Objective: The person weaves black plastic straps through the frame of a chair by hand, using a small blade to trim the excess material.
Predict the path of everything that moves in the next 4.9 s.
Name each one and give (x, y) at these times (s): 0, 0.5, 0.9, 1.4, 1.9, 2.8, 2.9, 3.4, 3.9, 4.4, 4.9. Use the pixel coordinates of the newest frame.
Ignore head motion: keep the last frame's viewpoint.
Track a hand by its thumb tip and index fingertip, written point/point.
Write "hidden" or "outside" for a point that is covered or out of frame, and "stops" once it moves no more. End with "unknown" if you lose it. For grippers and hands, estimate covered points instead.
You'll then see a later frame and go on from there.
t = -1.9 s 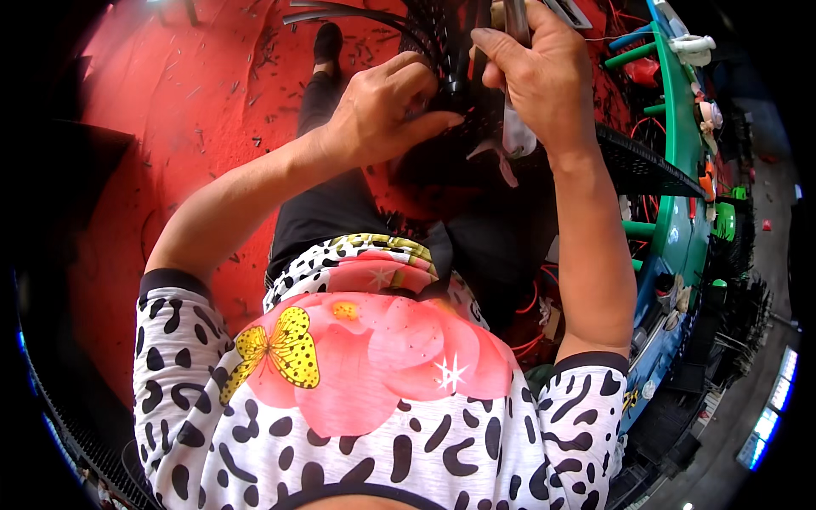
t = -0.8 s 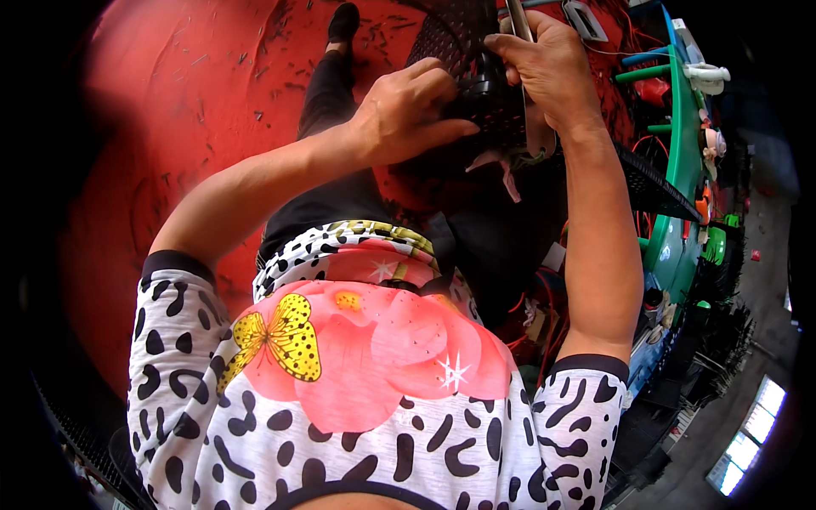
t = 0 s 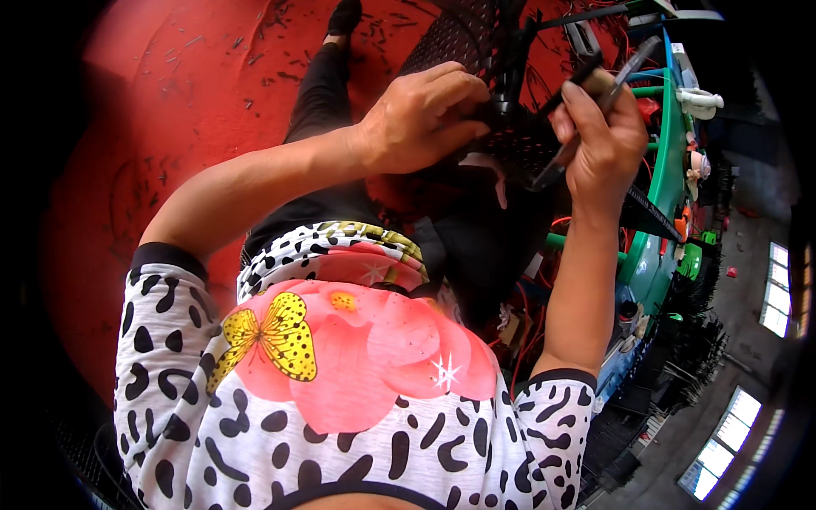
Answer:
metal blade with cloth tie: (602, 105) (595, 158) (566, 138) (558, 126) (546, 118) (572, 97) (566, 87) (551, 85) (544, 81) (542, 79) (542, 72)
black plastic strap: (571, 82) (570, 84) (544, 64) (580, 98) (574, 103) (548, 66) (540, 59) hidden hidden hidden hidden
left hand: (477, 125)/(482, 95) (481, 124)/(484, 93) (486, 129)/(488, 92) (489, 135)/(487, 102) (499, 139)/(481, 102) (493, 125)/(481, 95) (497, 126)/(481, 94) (496, 127)/(472, 96) (456, 140)/(449, 102) (467, 135)/(446, 106) (484, 121)/(458, 92)
right hand: (571, 79)/(575, 76) (566, 81)/(565, 70) (502, 74)/(513, 48) (515, 66)/(521, 56) (505, 69)/(512, 62) (525, 85)/(528, 62) (515, 74)/(520, 56) (500, 86)/(506, 69) (497, 77)/(501, 69) (492, 74)/(499, 66) (498, 61)/(507, 56)

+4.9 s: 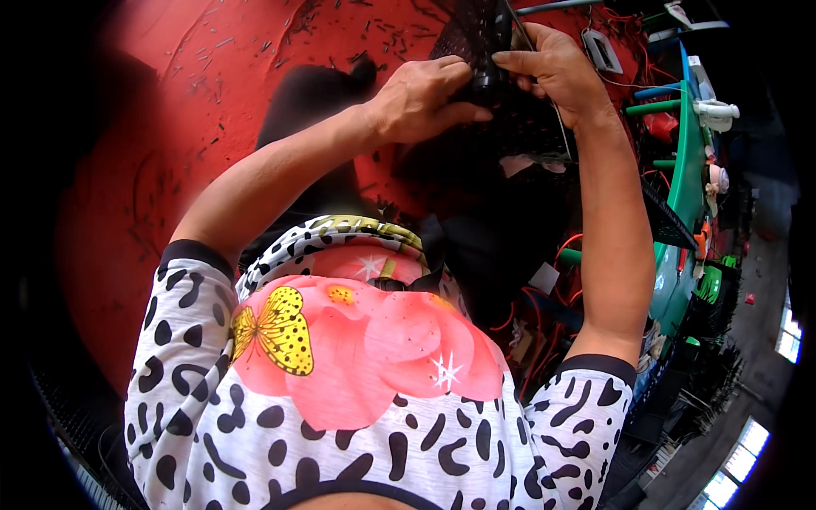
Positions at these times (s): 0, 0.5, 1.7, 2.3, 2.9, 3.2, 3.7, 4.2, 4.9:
metal blade with cloth tie: (538, 61) (563, 74) (614, 21) (614, 15) (607, 13) (602, 16) (606, 20) (592, 22) (585, 33)
black woven chair frame: (500, 122) (507, 109) (541, 61) (541, 55) (530, 57) (528, 58) (533, 62) (532, 68) (529, 70)
left hand: (482, 114)/(455, 85) (490, 97)/(462, 70) (503, 62)/(478, 24) (512, 56)/(477, 22) (518, 33)/(482, 20) (519, 18)/(479, 9) (526, 33)/(472, 12) (525, 45)/(473, 26) (514, 52)/(489, 20)
right hand: (492, 52)/(502, 48) (507, 37)/(512, 31) outside outside outside outside outside outside outside

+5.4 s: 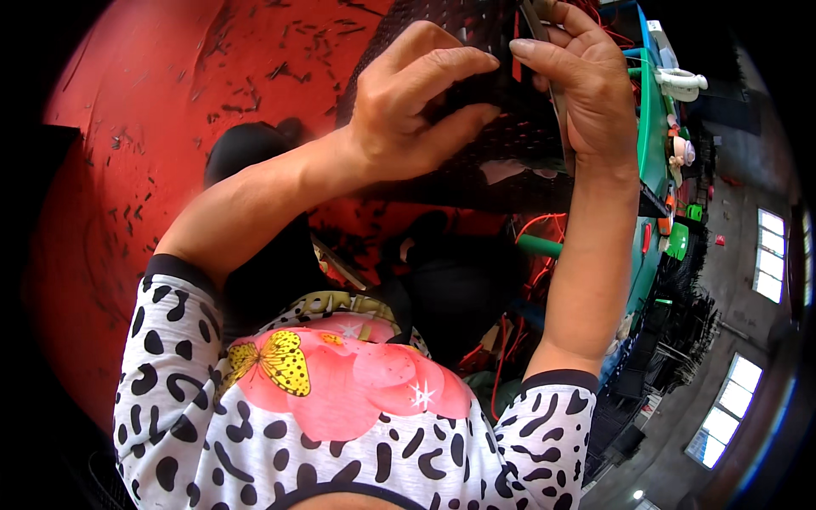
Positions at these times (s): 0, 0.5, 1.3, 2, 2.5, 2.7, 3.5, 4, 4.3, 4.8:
metal blade with cloth tie: (556, 92) (556, 43) (573, 63) (587, 82) (626, 129) (627, 130) (611, 77) (587, 65) (576, 70) (547, 71)
black woven chair frame: (507, 125) (499, 135) (512, 153) (524, 158) (522, 161) (519, 162) (500, 133) (498, 134) (488, 138) (471, 148)
black plastic strap: hidden hidden (586, 95) (553, 47) (598, 105) (601, 107) (580, 53) (558, 50) (546, 55) (498, 35)
left hand: (481, 107)/(492, 57) (480, 107)/(492, 71) (498, 124)/(513, 96) (502, 131)/(513, 98) (503, 131)/(513, 101) (500, 130)/(516, 97) (449, 108)/(459, 87) (466, 109)/(460, 88) (479, 92)/(474, 74) (471, 78)/(466, 70)
right hand: (514, 41)/(516, 6) (520, 45)/(533, 10) (669, 84)/(697, 53) (530, 69)/(542, 49) (559, 96)/(570, 85) (565, 97)/(574, 86) (565, 45)/(575, 45) (529, 45)/(544, 48) (518, 50)/(530, 55) (498, 46)/(504, 50)

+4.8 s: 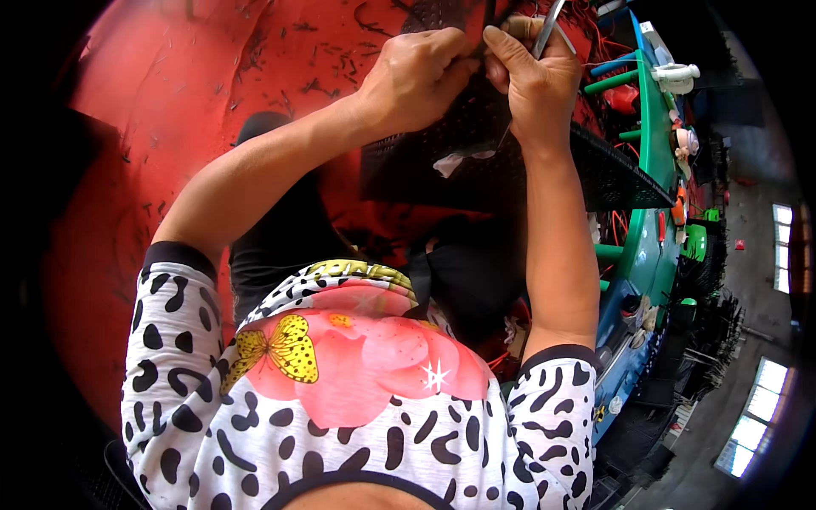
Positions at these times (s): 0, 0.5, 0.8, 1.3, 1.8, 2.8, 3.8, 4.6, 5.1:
metal blade with cloth tie: (541, 46) (563, 53) (546, 63) (552, 101) (542, 130) (631, 345) hidden hidden hidden
black woven chair frame: (474, 127) (476, 130) (476, 134) (472, 138) (453, 123) (472, 136) (465, 151) (438, 159) (432, 161)
black plastic strap: (490, 15) (484, 43) (484, 43) (484, 43) (484, 43) (484, 43) (493, 87) (456, 144) (452, 141)
left hand: (470, 60)/(463, 52) (462, 57)/(453, 55) (463, 52)/(447, 50) (455, 55)/(435, 60) (435, 48)/(420, 52) (439, 68)/(413, 73) (446, 92)/(424, 98) (438, 107)/(426, 106) (436, 103)/(423, 109)
right hand: (491, 26)/(497, 29) (529, 27)/(527, 30) (513, 42)/(516, 44) (514, 79)/(514, 69) (507, 117)/(507, 106) (622, 347)/(632, 343) (496, 92)/(507, 66) (454, 162)/(463, 145) (450, 156)/(464, 136)

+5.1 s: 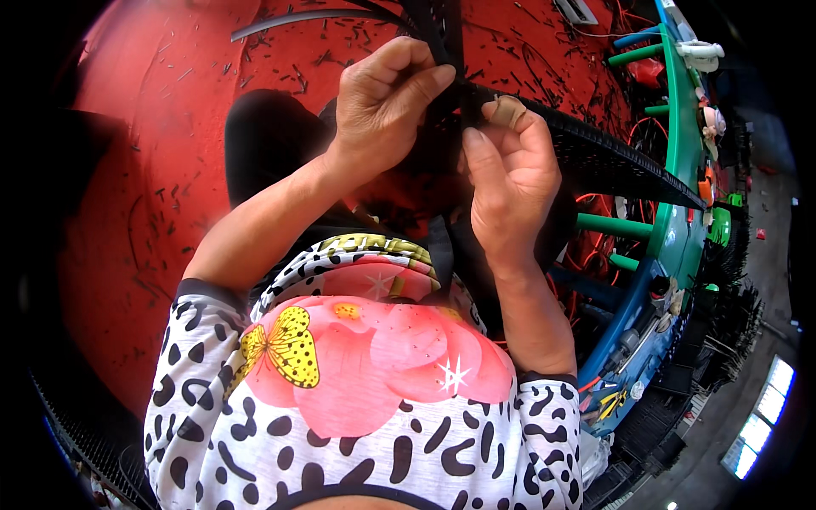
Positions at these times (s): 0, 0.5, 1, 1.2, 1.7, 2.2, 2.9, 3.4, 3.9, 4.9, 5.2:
black woven chair frame: (449, 134) (457, 131) (463, 134) (467, 133) (463, 138) (471, 146) (469, 151) (471, 142) (460, 135) (461, 164) (461, 154)
black plastic strap: (471, 112) (483, 114) (483, 111) (485, 108) (481, 109) (487, 113) (484, 115) (490, 112) (482, 106) (479, 118) (475, 107)
left hand: (450, 69)/(435, 76) (453, 73)/(436, 79) (458, 76)/(443, 77) (462, 74)/(452, 77) (464, 80)/(451, 83) (470, 91)/(458, 87) (468, 93)/(460, 80) (470, 90)/(454, 89) (474, 74)/(460, 73) (464, 109)/(459, 104) (464, 100)/(459, 87)
right hand: (469, 128)/(484, 105) (492, 121)/(511, 100) (489, 129)/(497, 108) (498, 126)/(501, 110) (488, 117)/(501, 117) (494, 120)/(510, 128) (493, 120)/(503, 124) (507, 105)/(513, 127) (492, 103)/(498, 117) (488, 122)/(503, 143) (484, 109)/(498, 118)

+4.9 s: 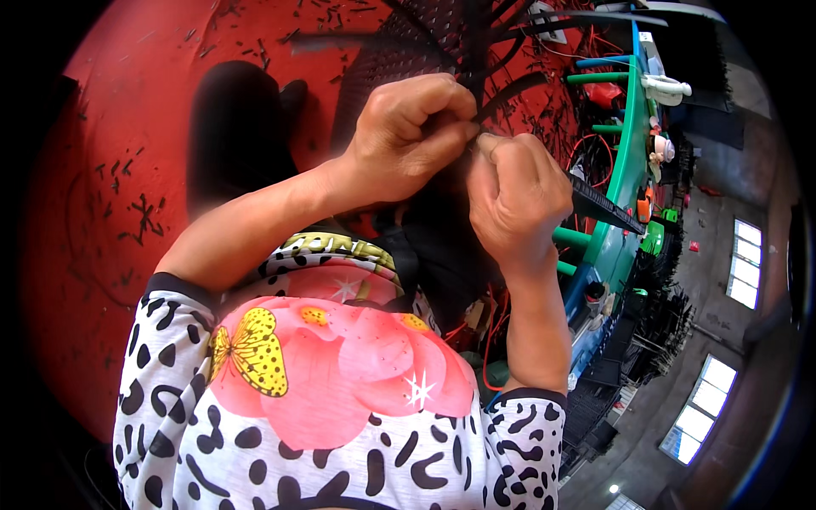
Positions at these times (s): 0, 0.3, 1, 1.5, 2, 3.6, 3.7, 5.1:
black woven chair frame: (453, 172) (455, 163) (462, 156) (466, 147) (467, 156) (446, 150) stops
black plastic strap: (513, 92) (513, 92) (513, 92) (481, 59) (468, 66) (470, 45) (469, 45) (488, 43)
left hand: (463, 121)/(463, 116) (466, 112)/(466, 101) (457, 117)/(462, 109) (448, 115)/(444, 105) (440, 109)/(446, 103) (418, 137)/(413, 101) (420, 138)/(409, 106) (421, 125)/(403, 105)
right hand: (483, 137)/(496, 159) (484, 125)/(497, 136) (497, 132)/(514, 118) (483, 63)/(484, 66) (474, 54)/(473, 59) (429, 63)/(425, 67) (430, 64)/(425, 68) (454, 57)/(451, 63)

